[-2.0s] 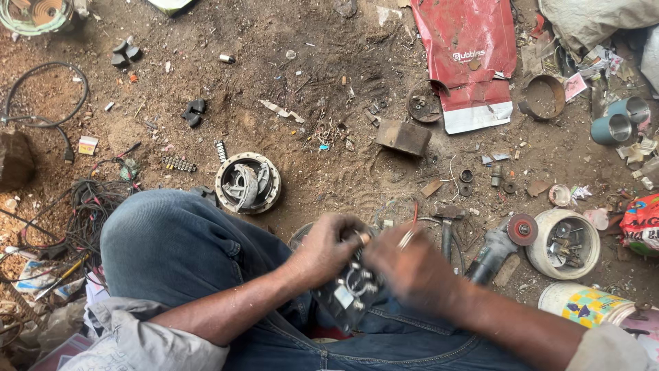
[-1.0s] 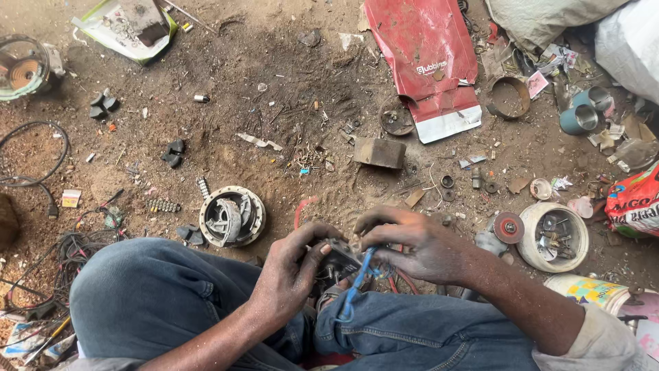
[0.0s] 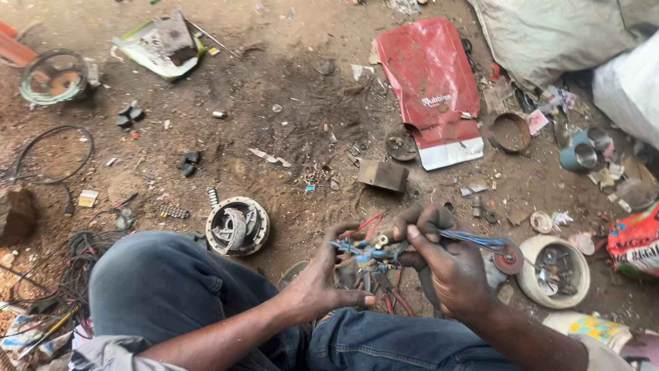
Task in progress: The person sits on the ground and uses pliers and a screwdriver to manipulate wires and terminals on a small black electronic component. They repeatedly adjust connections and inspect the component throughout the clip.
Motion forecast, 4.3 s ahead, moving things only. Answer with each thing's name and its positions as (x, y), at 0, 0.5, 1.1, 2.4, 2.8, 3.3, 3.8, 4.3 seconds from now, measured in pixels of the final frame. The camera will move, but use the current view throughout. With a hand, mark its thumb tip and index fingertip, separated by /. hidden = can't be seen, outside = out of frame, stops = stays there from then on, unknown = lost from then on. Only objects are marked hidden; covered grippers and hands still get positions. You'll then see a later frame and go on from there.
black electronic component with blue wires: (358, 260) (359, 282) (351, 262) (357, 285) (372, 282) (358, 303) stops
short red wire: (364, 224) (340, 252) (314, 237) hidden (354, 309) (359, 292) (353, 269) (355, 262)
left hand: (372, 304)/(355, 225) (367, 305)/(359, 216) (350, 278)/(338, 207) (357, 324)/(370, 256) (365, 302)/(366, 265) (366, 288)/(373, 268) (349, 276)/(367, 261) (353, 270)/(358, 261)
right hand: (410, 229)/(427, 237) (428, 235)/(434, 232) (370, 319)/(375, 252) (452, 217)/(440, 224) (475, 198)/(462, 204) (439, 186)/(428, 194) (397, 235)/(399, 239) (401, 280)/(388, 260)

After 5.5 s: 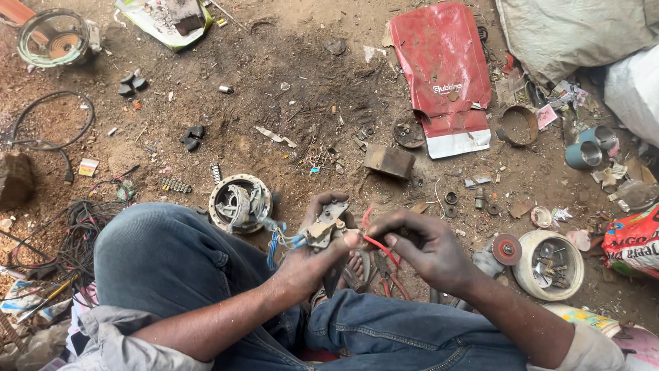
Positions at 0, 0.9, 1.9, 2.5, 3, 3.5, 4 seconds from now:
black electronic component with blue wires: (329, 239) (326, 238) (320, 254) (332, 274) (336, 291) (336, 294) (335, 286)
short red wire: (381, 247) (368, 264) (389, 236) (374, 284) (376, 278) (375, 282) (384, 233)
left hand: (353, 240)/(341, 200) (334, 229)/(343, 213) (320, 210)/(339, 209) (329, 220)/(352, 231) (330, 213)/(366, 269) (334, 216)/(365, 270) (321, 207)/(353, 237)
right hand: (385, 240)/(372, 233) (377, 258)/(368, 248) (412, 240)/(404, 233) (378, 286)/(367, 257) (372, 260)/(366, 248) (369, 258)/(363, 253) (474, 268)/(486, 251)

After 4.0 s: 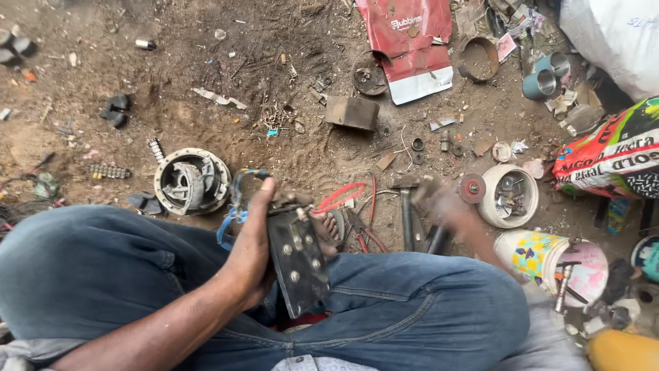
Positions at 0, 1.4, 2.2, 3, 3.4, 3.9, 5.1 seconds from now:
black electronic component with blue wires: (299, 260) (267, 269) (266, 242) (299, 240) stops
red-handled pliers: (361, 230) (351, 243) (350, 241) (360, 224) (357, 228) (349, 226) (354, 245)
short red wire: (342, 193) (304, 194) (316, 170) (307, 169) (311, 170) (308, 175) (324, 172)
left hand: (265, 180)/(310, 203) (236, 250)/(256, 201) (249, 229)/(265, 188) (315, 238)/(288, 201) (320, 248)/(285, 216) (298, 236)/(286, 219) (315, 251)/(294, 220)
right hand: (441, 201)/(451, 183) (374, 262)/(350, 254) (361, 251)/(355, 265) (381, 244)/(378, 224) (374, 249)/(374, 225) (375, 248)/(367, 227) (366, 266)/(367, 269)

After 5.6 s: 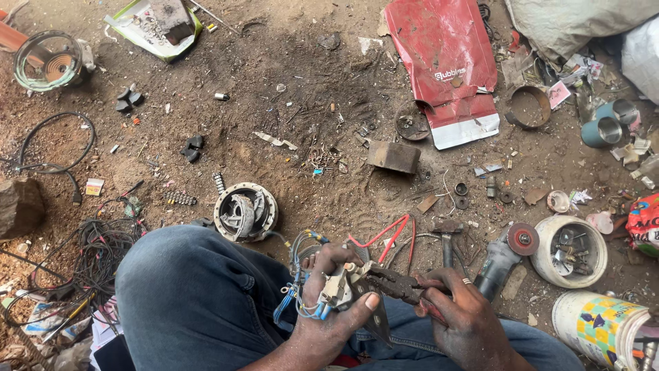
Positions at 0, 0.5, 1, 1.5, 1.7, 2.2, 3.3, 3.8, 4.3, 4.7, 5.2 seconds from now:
black electronic component with blue wires: (355, 294) (358, 293) (362, 300) (361, 307) (359, 305) (361, 304) (372, 304) (373, 303) (373, 301) (358, 288) (322, 328)
red-handled pliers: (405, 289) (412, 284) (421, 302) (424, 299) (426, 289) (421, 288) (414, 288) (412, 286) (411, 280) (416, 295) (403, 319)
short red wire: (396, 225) (393, 225) (428, 235) (419, 225) (410, 219) (402, 213) (403, 216) (403, 223) (411, 231) (410, 236) (402, 266)
left hand: (376, 298)/(356, 261) (378, 299)/(359, 270) (387, 322)/(369, 252) (383, 318)/(380, 276) (381, 296)/(360, 257) (375, 290)/(360, 254) (382, 293)/(379, 265) (383, 293)/(383, 265) (382, 291)/(367, 249) (365, 323)/(351, 224) (345, 322)/(374, 270)
right hand: (422, 308)/(425, 296) (433, 304)/(430, 286) (427, 318)/(433, 326) (427, 308)/(410, 301) (430, 305)/(414, 297) (434, 321)/(406, 285) (425, 328)/(422, 332) (424, 329)/(418, 328) (411, 310)/(422, 305) (427, 308)/(433, 290) (415, 343)/(423, 329)

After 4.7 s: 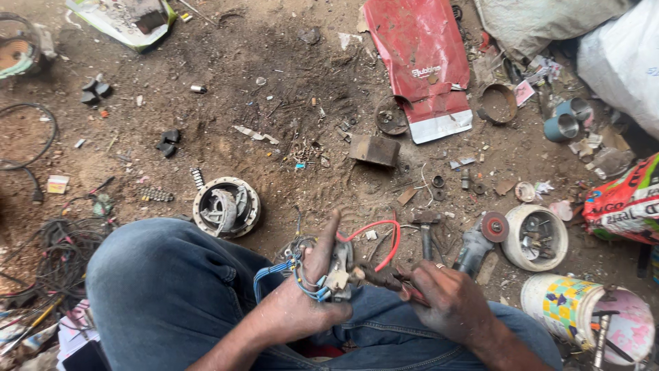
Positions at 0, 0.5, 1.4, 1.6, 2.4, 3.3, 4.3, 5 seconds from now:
black electronic component with blue wires: (338, 276) (301, 318) (319, 292) (313, 283) (240, 223) (254, 253) (316, 281) (311, 279)
red-handled pliers: (393, 283) (381, 307) (385, 296) (381, 280) (409, 257) (413, 233) (366, 280) (387, 278)
short red wire: (387, 224) (380, 252) (333, 222) (327, 249) (309, 197) (163, 107) stops
left hand: (345, 311)/(330, 213) (325, 311)/(353, 260) (329, 317)/(348, 277) (331, 291)/(332, 237) (252, 210)/(275, 200) (250, 216)/(284, 182) (326, 278)/(320, 233) (269, 220)/(346, 252)
right hand: (404, 296)/(410, 278) (394, 330)/(401, 316) (402, 314)/(406, 314) (400, 291)/(391, 279) (427, 283)/(423, 260) (414, 274)/(408, 257) (386, 304)/(370, 291) (401, 311)/(385, 299)

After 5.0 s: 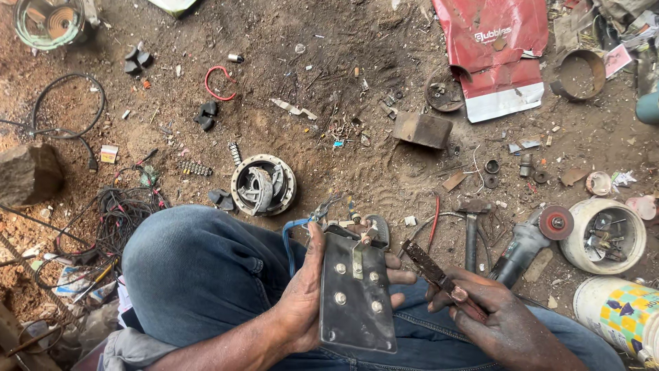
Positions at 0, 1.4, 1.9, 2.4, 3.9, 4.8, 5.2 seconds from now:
black electronic component with blue wires: (355, 289) (364, 270) (362, 284) (374, 300) (377, 279) (387, 279) (377, 284)
red-handled pliers: (441, 280) (436, 275) (415, 290) (414, 305) (406, 295) (439, 273) (434, 272)
left hand: (311, 224)/(395, 259) (347, 234)/(355, 220) (356, 269)/(372, 235) (367, 285)/(375, 217) (393, 294)/(385, 242) (409, 327)/(370, 227) (376, 264)/(380, 255)
right hand: (456, 318)/(437, 303) (450, 302)/(432, 291) (443, 314)/(429, 297) (439, 326)/(429, 319) (421, 310)/(423, 285) (472, 271)/(469, 255) (448, 277)/(465, 255)

